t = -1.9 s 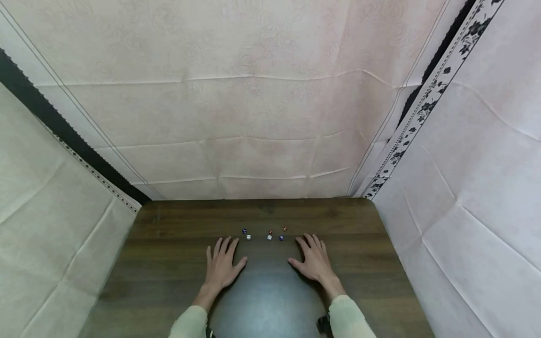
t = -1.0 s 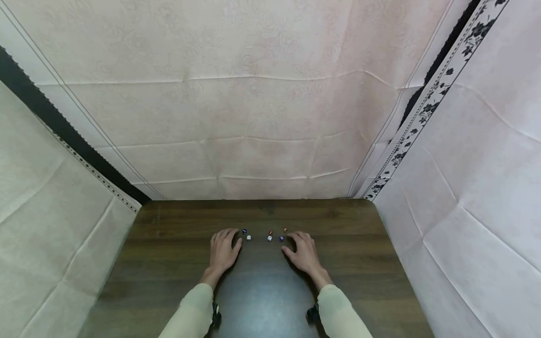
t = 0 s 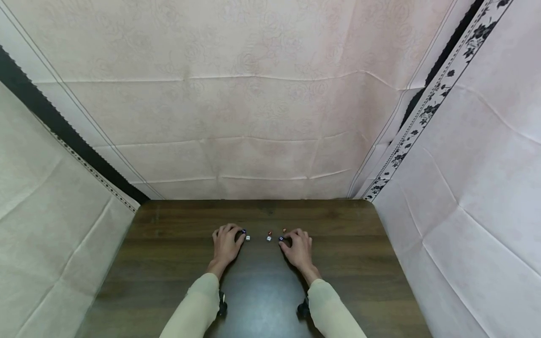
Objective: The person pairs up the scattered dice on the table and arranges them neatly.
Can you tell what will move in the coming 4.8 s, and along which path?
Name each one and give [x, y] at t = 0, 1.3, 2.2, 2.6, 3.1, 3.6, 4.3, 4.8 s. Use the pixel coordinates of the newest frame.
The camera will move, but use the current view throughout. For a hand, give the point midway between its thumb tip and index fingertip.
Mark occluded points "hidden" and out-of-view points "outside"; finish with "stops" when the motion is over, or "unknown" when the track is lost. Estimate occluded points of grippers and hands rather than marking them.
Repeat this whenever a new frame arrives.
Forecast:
blue die: [281, 238] [282, 241] [277, 263] [276, 268] stops
blue die: [244, 232] [244, 232] [244, 232] [244, 232] [244, 232] [243, 232] [239, 234] [240, 243]
left hand: [242, 232] [242, 233] [242, 233] [243, 233] [242, 232] [241, 232] [238, 236] [239, 245]
right hand: [279, 240] [280, 242] [275, 265] [274, 271] stops

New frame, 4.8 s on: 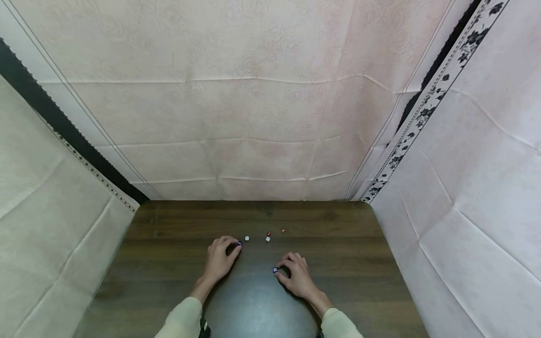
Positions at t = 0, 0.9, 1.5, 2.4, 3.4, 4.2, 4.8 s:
blue die: [239, 243] [259, 268] [268, 270] stops
left hand: [238, 246] [258, 269] [267, 272] stops
right hand: [273, 271] [273, 271] [273, 271] [273, 271] [273, 271] [276, 259] [269, 245]

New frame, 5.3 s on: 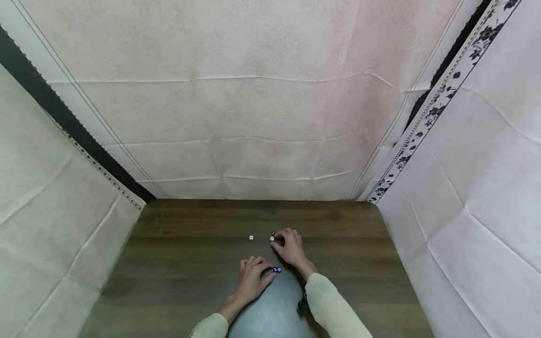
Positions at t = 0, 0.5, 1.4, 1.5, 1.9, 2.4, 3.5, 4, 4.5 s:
white die: [271, 238] [272, 239] [272, 239] [272, 239] [274, 243] [279, 254] [279, 259] stops
right hand: [271, 240] [270, 240] [271, 240] [271, 240] [273, 245] [277, 255] [277, 261] stops

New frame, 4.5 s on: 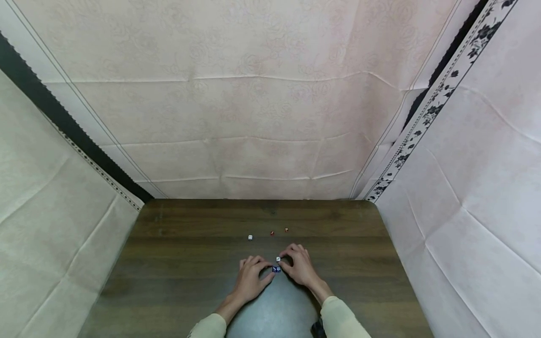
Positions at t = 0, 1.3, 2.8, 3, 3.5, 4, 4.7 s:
white die: [250, 238] [250, 238] [251, 237] [251, 237] [252, 241] [262, 251] [271, 258]
left hand: [273, 270] [249, 239] [249, 237] [249, 238] [251, 243] [260, 253] [269, 260]

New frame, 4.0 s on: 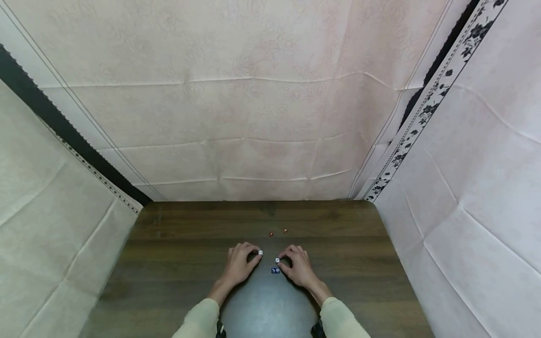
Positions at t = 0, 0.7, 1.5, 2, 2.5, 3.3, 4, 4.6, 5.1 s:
white die: [260, 253] [270, 260] stops
left hand: [259, 254] [268, 261] stops
right hand: [276, 262] [276, 262] [276, 262] [276, 262] [276, 262] [276, 262] [284, 251] [286, 232] [284, 231]

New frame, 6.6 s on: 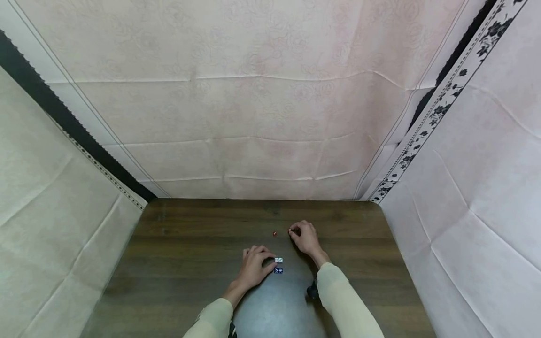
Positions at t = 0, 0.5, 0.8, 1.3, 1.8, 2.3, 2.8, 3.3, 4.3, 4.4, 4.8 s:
red die: [290, 231] [289, 238] [287, 242] [282, 249] stops
left hand: [275, 261] [275, 261] [275, 261] [275, 262] [275, 261] [275, 262] [275, 261] [274, 261] [270, 239] [270, 236] [271, 234]
right hand: [287, 232] [286, 237] [284, 243] [280, 249] stops

